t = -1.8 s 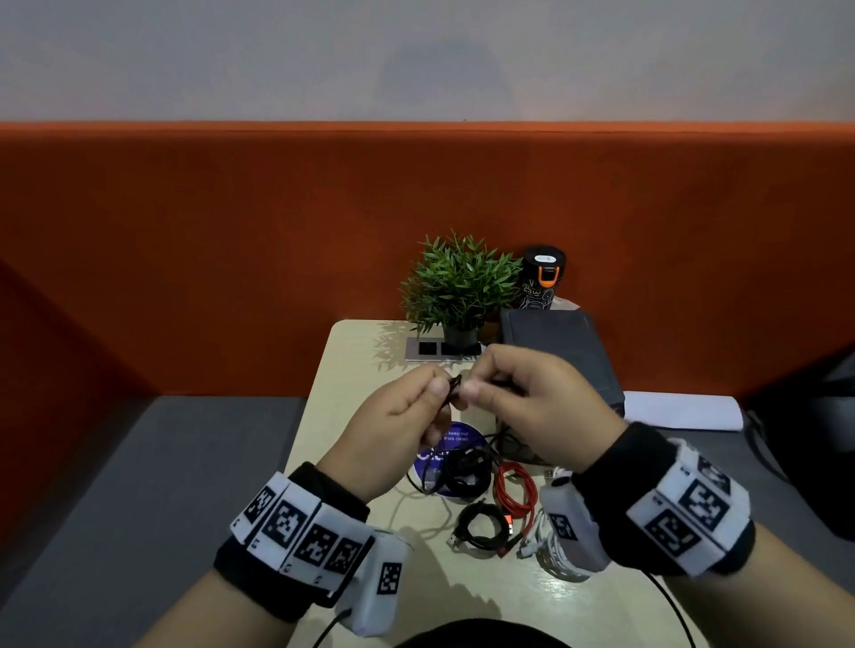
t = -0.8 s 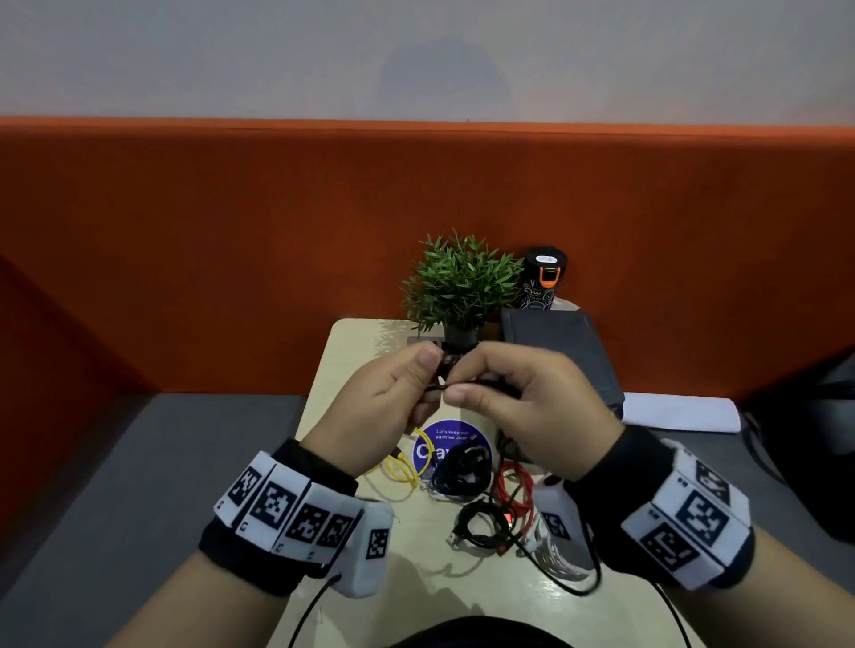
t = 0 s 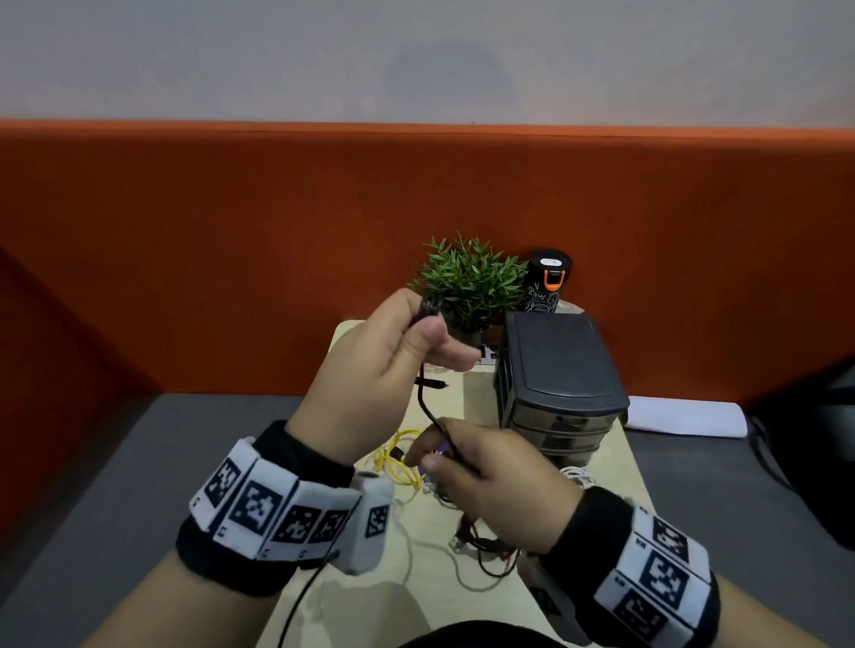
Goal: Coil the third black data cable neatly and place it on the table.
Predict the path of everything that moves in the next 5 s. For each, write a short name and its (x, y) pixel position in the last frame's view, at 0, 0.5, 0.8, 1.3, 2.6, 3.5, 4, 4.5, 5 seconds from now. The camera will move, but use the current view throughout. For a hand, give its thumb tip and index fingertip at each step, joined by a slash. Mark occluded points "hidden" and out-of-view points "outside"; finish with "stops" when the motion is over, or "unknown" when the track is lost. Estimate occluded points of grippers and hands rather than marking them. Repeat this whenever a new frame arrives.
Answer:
black data cable: (423, 374) (455, 385) (458, 362) (463, 343) (469, 336) (472, 343) (432, 352) (483, 379) (477, 383)
left hand: (439, 315)/(441, 342) (459, 354)/(473, 390) (465, 375)/(479, 381) (467, 350)/(503, 368) (456, 339)/(499, 357) (457, 342)/(498, 364) (446, 352)/(466, 340) (476, 376)/(486, 415) (452, 353)/(461, 393)
right hand: (417, 458)/(410, 467) (470, 378)/(470, 401) (485, 354)/(499, 357) (476, 340)/(454, 335) (487, 319)/(458, 314) (492, 336)/(459, 328) (473, 402)/(476, 396) (504, 336)/(476, 331) (488, 412)/(463, 421)

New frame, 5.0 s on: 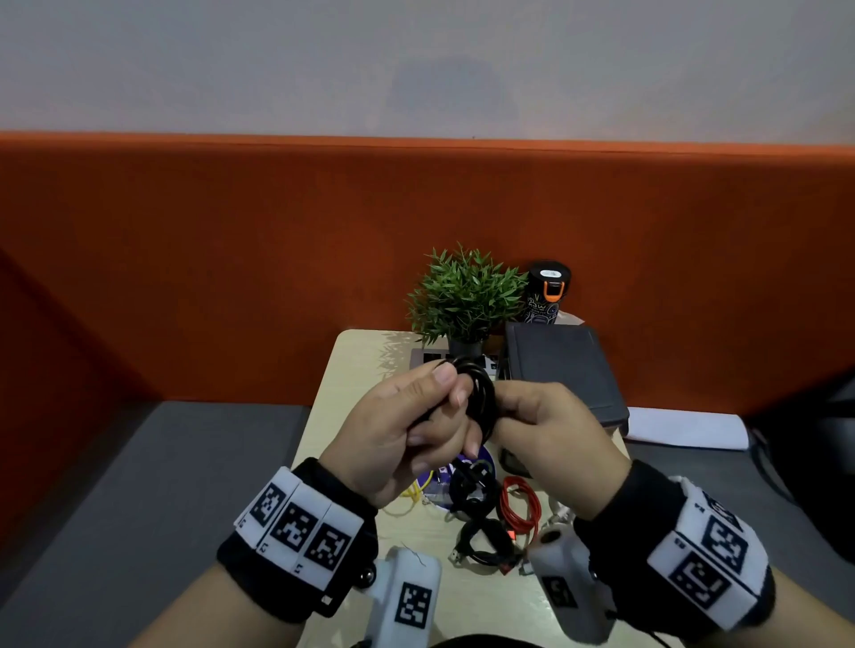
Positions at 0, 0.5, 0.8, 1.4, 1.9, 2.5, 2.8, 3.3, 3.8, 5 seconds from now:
black data cable: (477, 394) (482, 404) (478, 407) (479, 395) (454, 388) (460, 383) (469, 392) stops
left hand: (453, 365)/(461, 405) (472, 384)/(488, 402) (470, 387)/(475, 407) (478, 386)/(481, 391) (445, 384)/(439, 381) (448, 371)/(454, 383) (457, 380)/(471, 392) (455, 374)/(460, 387) (464, 388)/(448, 427) (457, 408)/(477, 394)
right hand: (488, 424)/(463, 432) (482, 402)/(474, 402) (476, 416)/(481, 373) (503, 410)/(494, 380) (501, 405)/(480, 413) (497, 402)/(481, 390) (480, 405)/(468, 400) (475, 411)/(466, 404) (464, 425)/(462, 423) (487, 378)/(466, 357)

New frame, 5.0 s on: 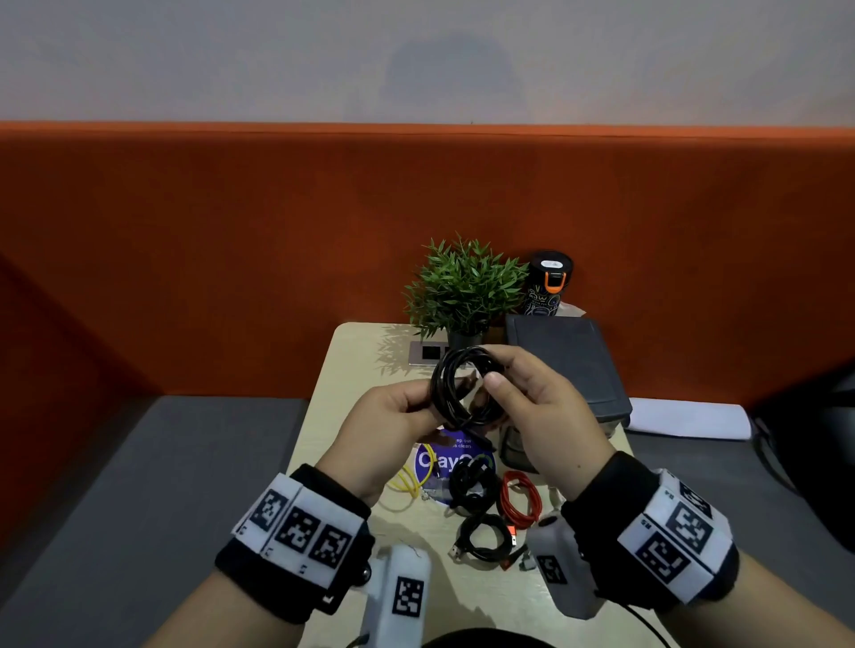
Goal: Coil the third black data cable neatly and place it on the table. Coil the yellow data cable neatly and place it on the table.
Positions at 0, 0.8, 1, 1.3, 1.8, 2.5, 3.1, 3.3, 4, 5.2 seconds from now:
black data cable: (466, 387) (455, 407) (461, 408) (459, 409) (471, 406) (474, 434) (478, 468) (468, 450) (455, 438) hidden
yellow data cable: (409, 477) (409, 477) (409, 477) (409, 477) (409, 477) (409, 477) (409, 477) (409, 477) (355, 383) (512, 504)
left hand: (455, 406)/(476, 392) (473, 417)/(474, 389) (463, 411)/(474, 391) (456, 403)/(465, 377) (467, 396)/(462, 392) (439, 398)/(437, 405) (436, 445)/(436, 452) (408, 454)/(414, 447) (361, 471)/(382, 462) (479, 442)/(485, 426)
right hand: (485, 375)/(463, 354) (473, 400)/(454, 385) (476, 399)/(463, 391) (470, 405)/(469, 403) (469, 424)/(464, 414) (481, 440)/(469, 402) (494, 455)/(486, 443) (483, 454)/(485, 438) (466, 452)/(460, 441) (511, 440)/(506, 448)

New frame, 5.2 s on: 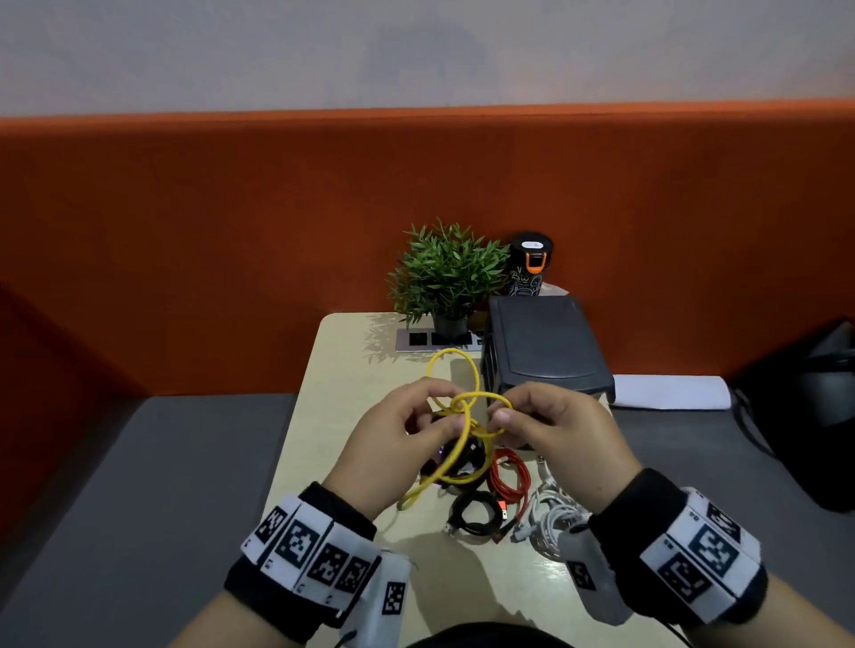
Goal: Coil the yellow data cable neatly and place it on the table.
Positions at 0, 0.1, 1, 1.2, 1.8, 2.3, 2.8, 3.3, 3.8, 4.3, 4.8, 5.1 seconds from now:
yellow data cable: (461, 425) (475, 441) (484, 423) (474, 407) (481, 404) (487, 400) (523, 397) (520, 375) (482, 375) (545, 361) (525, 361) (517, 346)
left hand: (463, 417)/(469, 400) (474, 419)/(467, 412) (413, 373)/(420, 383) (416, 362)/(409, 365) (350, 365)/(355, 343) (347, 319)/(355, 355) (406, 360)/(406, 387) (385, 355)/(428, 426) (499, 440)/(516, 439) (383, 395)/(391, 378) (443, 467)/(468, 441) (366, 474)/(400, 491)
right hand: (494, 413)/(490, 421) (502, 414)/(493, 418) (551, 385)/(540, 430) (537, 384)/(511, 391) (535, 399)/(540, 408) (539, 377)/(526, 390) (579, 369)/(586, 373) (593, 353)/(590, 366) (553, 356)/(543, 377) (643, 345)/(637, 366) (627, 323)/(590, 331) (589, 330)/(577, 342)

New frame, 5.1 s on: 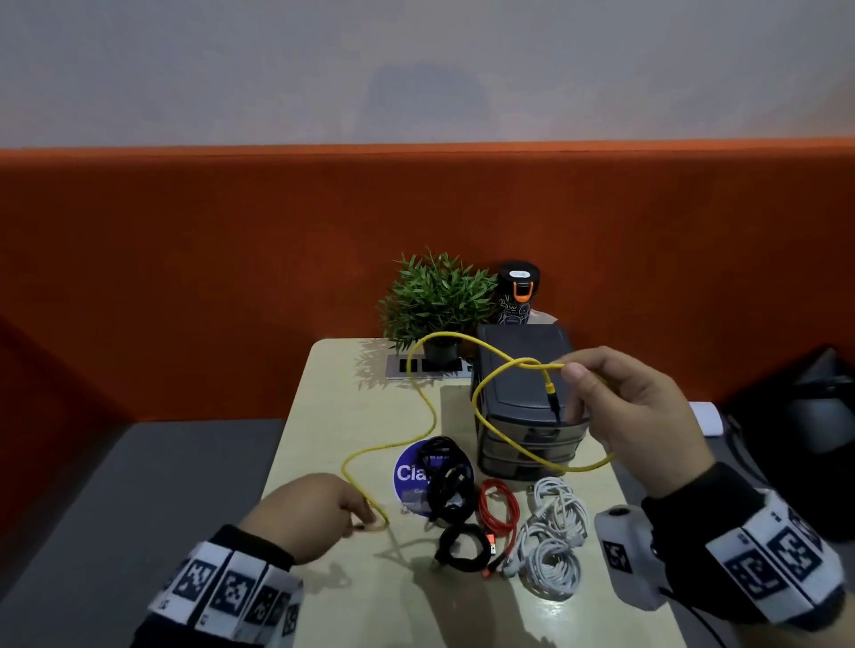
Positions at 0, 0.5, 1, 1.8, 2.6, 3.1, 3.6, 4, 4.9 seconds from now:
yellow data cable: (488, 387) (471, 413) (452, 413) (416, 444) (433, 423) (454, 403) (440, 363) (397, 366) (443, 373)
left hand: (347, 509)/(382, 527) (452, 403)/(445, 417) (403, 388)/(425, 408) (414, 372)/(440, 367) (418, 411)/(435, 441) (425, 400)/(450, 430) (427, 352)/(467, 320) (399, 346)/(425, 306) (421, 355)/(472, 377)
right hand: (566, 366)/(554, 377) (498, 395)/(489, 408) (538, 392)/(529, 371) (397, 507)/(394, 433) (458, 386)/(448, 404) (530, 318)/(515, 332) (461, 362)/(453, 379) (425, 422)/(394, 396) (470, 367)/(451, 350)

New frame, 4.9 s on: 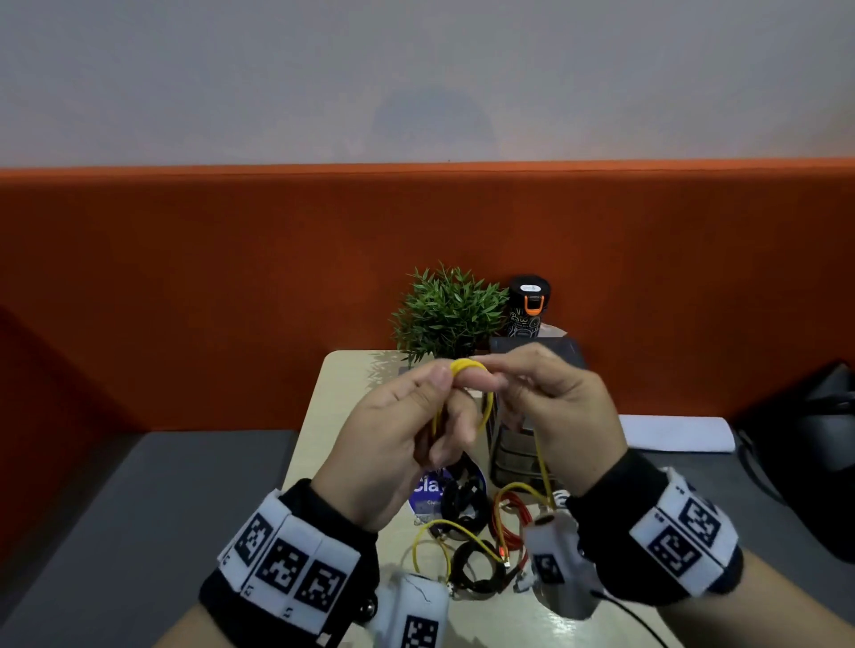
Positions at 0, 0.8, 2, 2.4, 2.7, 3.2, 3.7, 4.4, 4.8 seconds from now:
yellow data cable: (468, 381) (433, 387) (419, 370) (440, 412) (448, 390) (431, 382) (453, 404) (418, 408) (397, 380)
left hand: (448, 363)/(497, 384) (436, 381)/(459, 369) (429, 371)/(446, 355) (449, 423)/(452, 439) (444, 389)/(459, 411) (445, 391)/(460, 363) (455, 430)/(456, 425) (405, 404)/(411, 426) (383, 372)/(415, 357)
right hand: (492, 375)/(474, 359) (433, 460)/(430, 456) (427, 464)/(403, 411) (508, 367)/(488, 365) (466, 384)/(442, 382) (423, 466)/(407, 439) (487, 393)/(455, 398) (477, 380)/(456, 378) (430, 435)/(414, 391)

